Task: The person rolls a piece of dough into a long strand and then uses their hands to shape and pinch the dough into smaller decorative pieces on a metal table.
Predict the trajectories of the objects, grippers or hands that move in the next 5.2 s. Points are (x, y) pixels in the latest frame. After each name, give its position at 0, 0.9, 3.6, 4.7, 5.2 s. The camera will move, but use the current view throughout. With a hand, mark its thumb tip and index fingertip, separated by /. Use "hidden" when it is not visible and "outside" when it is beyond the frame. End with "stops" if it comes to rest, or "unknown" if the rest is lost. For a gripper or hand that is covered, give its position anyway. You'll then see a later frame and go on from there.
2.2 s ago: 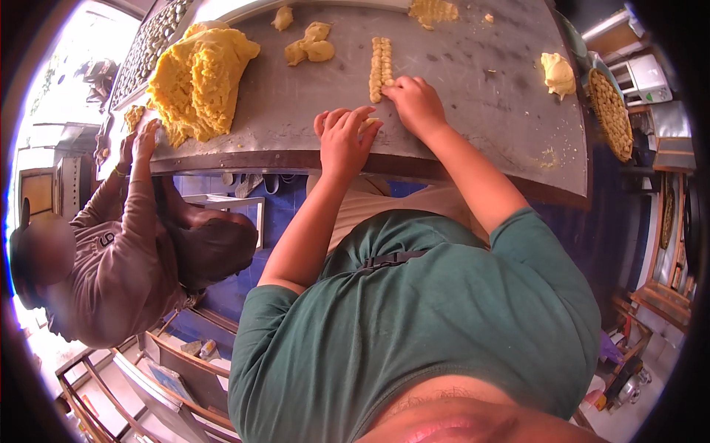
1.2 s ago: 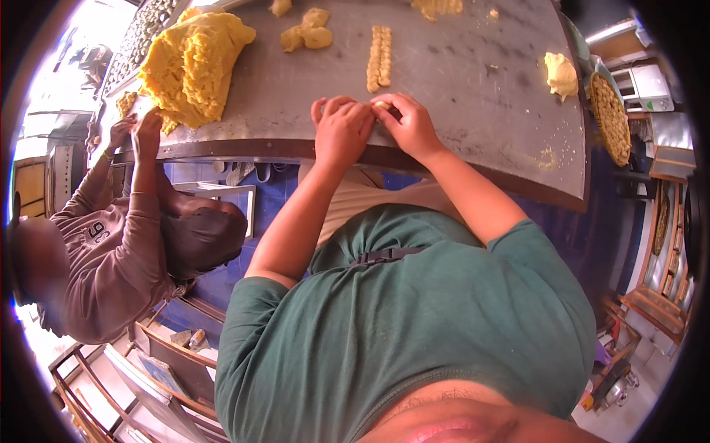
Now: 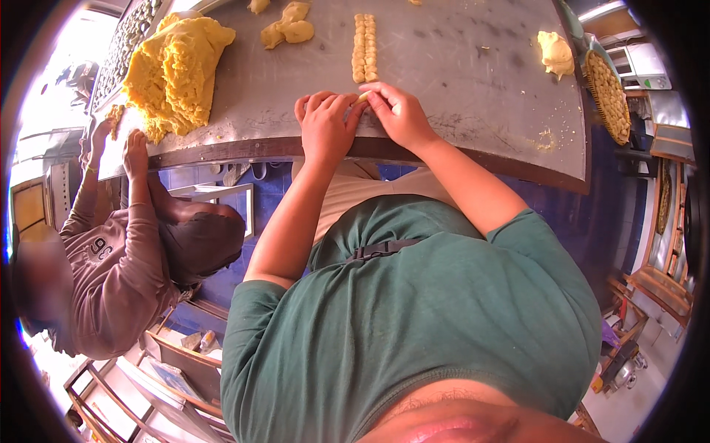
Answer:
small dough piece: (364, 96) (378, 18) stops
left hand: (360, 107)/(354, 98) (369, 107)/(364, 102) (188, 272)/(154, 273) (316, 108)/(306, 100) (305, 109)/(294, 102)
right hand: (364, 100)/(365, 91) (385, 21)/(380, 13) unknown

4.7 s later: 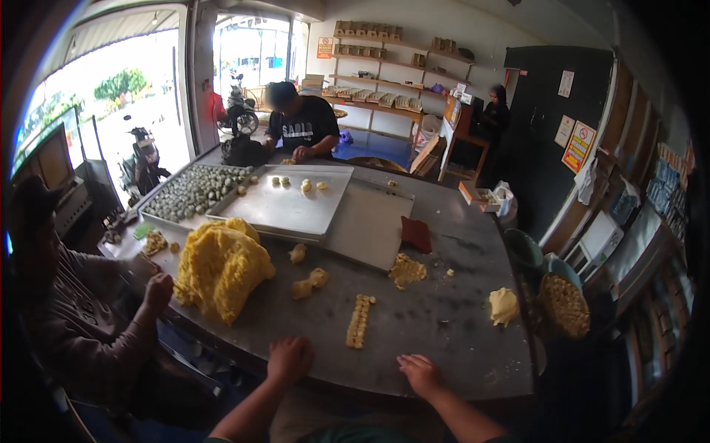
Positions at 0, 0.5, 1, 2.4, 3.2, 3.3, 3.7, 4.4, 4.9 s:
yellow dough portion: hidden hidden (400, 363) (409, 360) (409, 347) (411, 341) (394, 369) (409, 358) (431, 342)
left hand: (313, 354)/(306, 345) (303, 351)/(296, 342) (294, 354)/(290, 345) (294, 349)/(287, 343) (297, 350)/(291, 343) (299, 349)/(292, 342) (301, 348)/(294, 342) (304, 348)/(296, 342) (309, 345)/(302, 338)
right hand: (402, 370)/(403, 356) (413, 312)/(439, 295) (391, 363)/(414, 335) (386, 359)/(405, 333) (401, 312)/(426, 293) (401, 311)/(427, 293) (393, 373)/(409, 351) (411, 362)/(431, 342) (437, 314)/(458, 300)

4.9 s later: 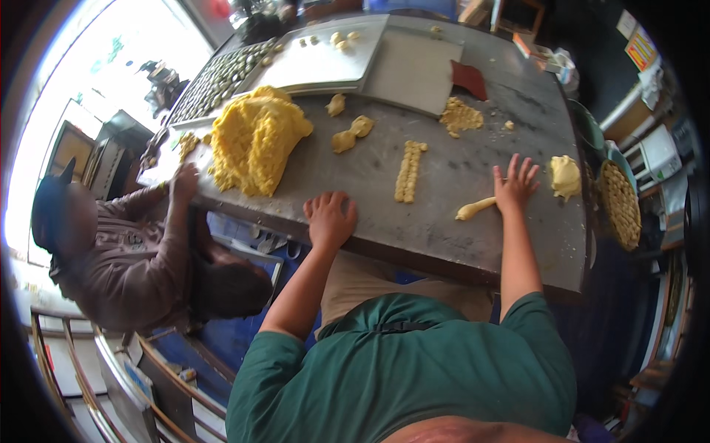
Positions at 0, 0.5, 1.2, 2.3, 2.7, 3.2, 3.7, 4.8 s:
yellow dough portion: (486, 203) (481, 223) (452, 225) (463, 228) (468, 205) (483, 210) (473, 226) (429, 169)
left hand: (354, 205)/(347, 198) (348, 210)/(339, 205) (348, 207)/(338, 201) (343, 212)/(334, 204) (346, 209)/(336, 203) (350, 209)/(341, 202) (342, 212)/(334, 206) (397, 213)/(388, 181)
right hand: (493, 171)/(515, 158) (487, 237)/(498, 227) (451, 218)/(469, 197) (455, 235)/(473, 205) (473, 191)/(497, 173) (499, 180)/(524, 164) (479, 231)/(503, 206) (439, 182)/(438, 170)

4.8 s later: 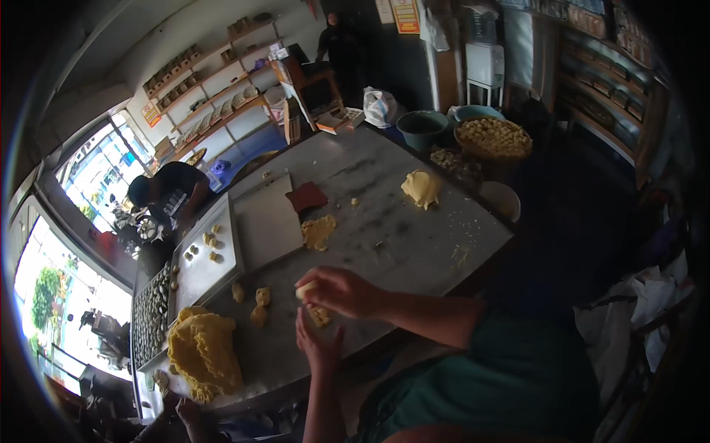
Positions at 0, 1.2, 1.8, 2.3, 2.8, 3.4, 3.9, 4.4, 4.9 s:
yellow dough portion: (306, 292) (307, 358) (303, 357) (304, 360) (299, 363) stops
left hand: (331, 331)/(305, 316) (354, 344)/(348, 336) (352, 339)/(347, 337) (352, 343)/(347, 341) (344, 341)/(336, 332) (344, 344)/(340, 343) (347, 339)/(342, 338) (343, 339)/(339, 337) (339, 338)/(331, 333)
right hand: (318, 295)/(313, 287) (354, 339)/(348, 330) (332, 281)/(328, 278) (318, 275)/(320, 267) (344, 340)/(345, 331) (343, 338)/(340, 333) (328, 278)/(323, 272) (325, 287)/(321, 282) (338, 339)/(341, 331)

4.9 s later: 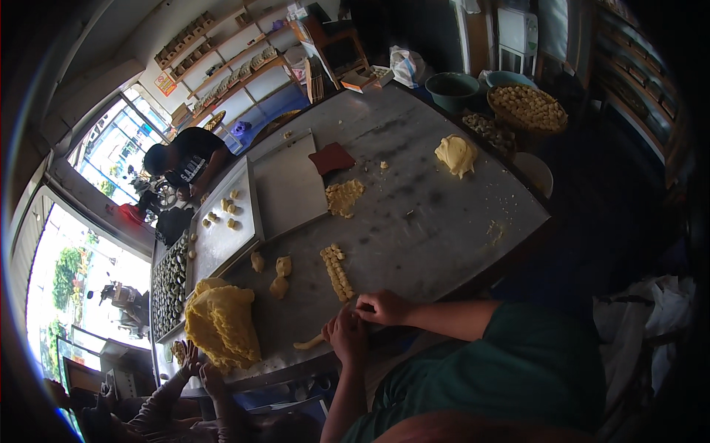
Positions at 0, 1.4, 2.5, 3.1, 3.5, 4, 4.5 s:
small dough piece: hidden hidden (350, 293) (343, 263) stops
left hand: (358, 315)/(350, 309) (360, 317)/(356, 313) (356, 323)/(355, 323) (354, 320)/(352, 318) (353, 319)/(351, 317) (347, 319)/(339, 311) (350, 320)/(344, 315)
right hand: (357, 316)/(360, 308) (345, 265)/(341, 255) (354, 300)/(352, 294) (345, 269)/(343, 268) (337, 271)/(334, 249) (342, 303)/(342, 290) (350, 319)/(349, 311)

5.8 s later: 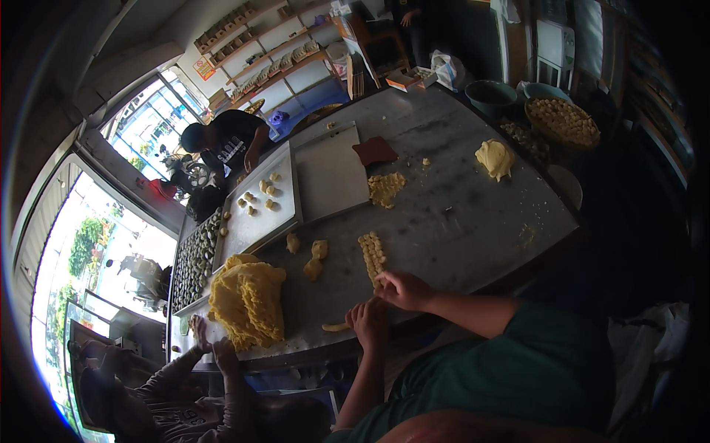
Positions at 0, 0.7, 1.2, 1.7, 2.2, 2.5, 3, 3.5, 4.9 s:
small dough piece: (377, 282) (386, 258) hidden hidden hidden hidden hidden hidden hidden
small dough piece: hidden hidden hidden hidden hidden hidden (390, 292) (392, 266) hidden
right hand: (382, 287)/(382, 281) (386, 301)/(383, 294) (388, 275)/(387, 269) (388, 267)/(387, 262) (383, 304)/(384, 295) (386, 300)/(385, 296) (393, 293)/(393, 289) (396, 266)/(391, 262) (402, 275)/(396, 269)

